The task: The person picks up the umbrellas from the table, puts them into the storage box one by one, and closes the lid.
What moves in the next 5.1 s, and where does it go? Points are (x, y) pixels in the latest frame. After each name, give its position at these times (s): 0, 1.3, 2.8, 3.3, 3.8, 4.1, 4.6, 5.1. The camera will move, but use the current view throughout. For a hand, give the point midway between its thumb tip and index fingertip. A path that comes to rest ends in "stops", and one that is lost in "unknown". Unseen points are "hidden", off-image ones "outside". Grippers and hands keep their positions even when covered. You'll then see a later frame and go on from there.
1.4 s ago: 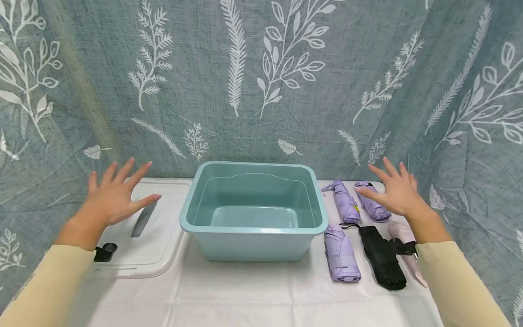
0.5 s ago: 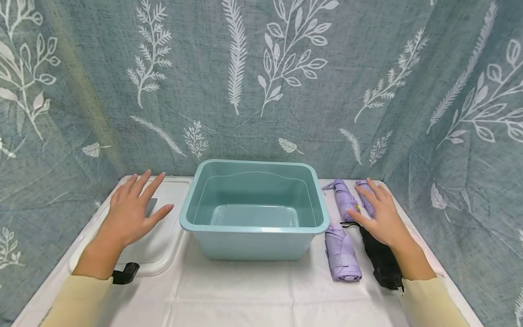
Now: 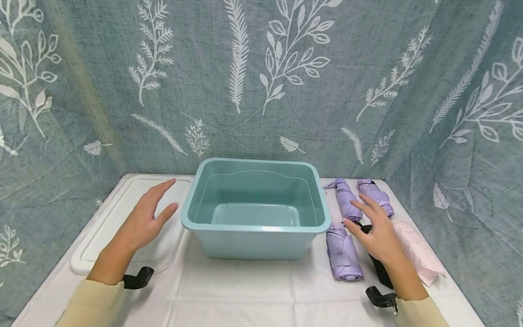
left hand: (171, 191) (186, 189) (183, 194) stops
right hand: (335, 210) (326, 234) (324, 244) (323, 245) (322, 246) (320, 245) (319, 243) (316, 244)

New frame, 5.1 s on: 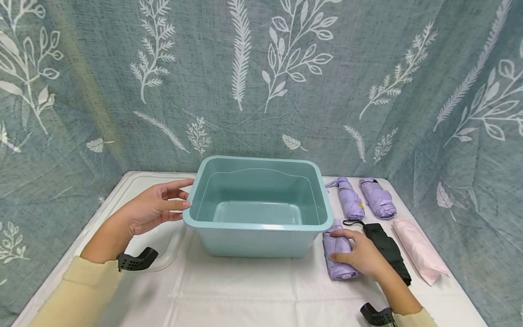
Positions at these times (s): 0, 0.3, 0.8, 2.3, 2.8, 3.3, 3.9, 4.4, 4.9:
purple folded umbrella: (339, 252) (338, 253) (339, 256) (355, 223) (355, 205) (341, 187) (315, 176) (293, 167) (279, 166)
right hand: (318, 242) (317, 244) (318, 246) (336, 218) (338, 203) (323, 185) (299, 172) (277, 163) (261, 161)

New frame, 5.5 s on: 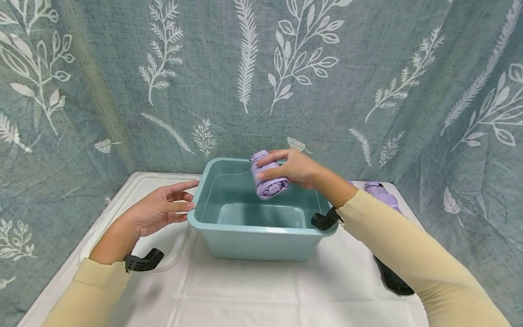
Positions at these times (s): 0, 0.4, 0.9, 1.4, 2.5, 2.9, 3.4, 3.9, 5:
purple folded umbrella: (268, 175) (258, 183) (249, 194) (242, 205) (240, 211) (236, 214) (230, 215) stops
right hand: (249, 170) (239, 179) (227, 192) (221, 201) (225, 215) (224, 214) (219, 214) (213, 211) (220, 196)

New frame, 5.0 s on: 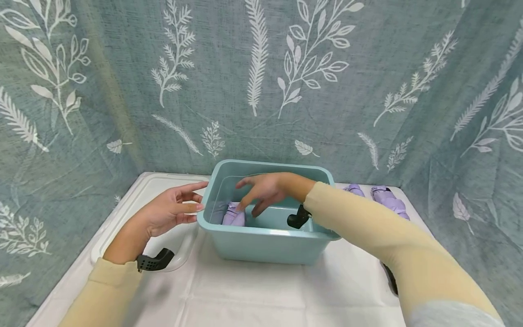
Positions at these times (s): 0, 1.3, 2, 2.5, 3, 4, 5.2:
black folded umbrella: (391, 278) (391, 278) (391, 278) (391, 278) (391, 278) (406, 266) (401, 264)
right hand: (228, 197) (305, 180) (363, 207) (377, 224) (380, 230) (373, 249) (369, 250)

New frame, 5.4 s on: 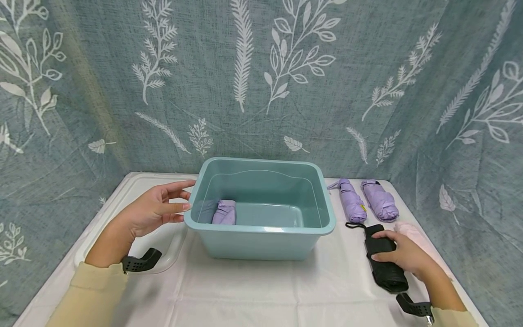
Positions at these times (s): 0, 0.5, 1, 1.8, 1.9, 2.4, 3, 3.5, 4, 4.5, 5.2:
black folded umbrella: (385, 259) (383, 258) (376, 251) (373, 240) (372, 238) (369, 231) (367, 221) (362, 211) (351, 203) (337, 191) (317, 174)
right hand: (358, 243) (355, 244) (353, 239) (354, 228) (353, 227) (351, 221) (352, 211) (348, 203) (337, 196) (323, 184) (302, 167)

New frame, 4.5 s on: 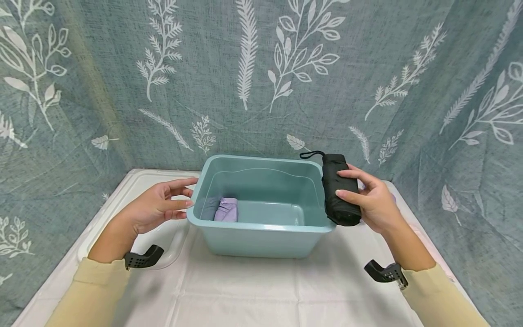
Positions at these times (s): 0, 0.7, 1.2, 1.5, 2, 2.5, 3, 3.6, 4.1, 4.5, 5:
black folded umbrella: (341, 189) (321, 172) (308, 164) (303, 165) (294, 168) (285, 174) (276, 181) (265, 186) (258, 197) (252, 204) (251, 206)
right hand: (326, 182) (305, 165) (292, 157) (285, 157) (276, 159) (268, 164) (257, 170) (245, 178) (237, 191) (233, 196) (232, 199)

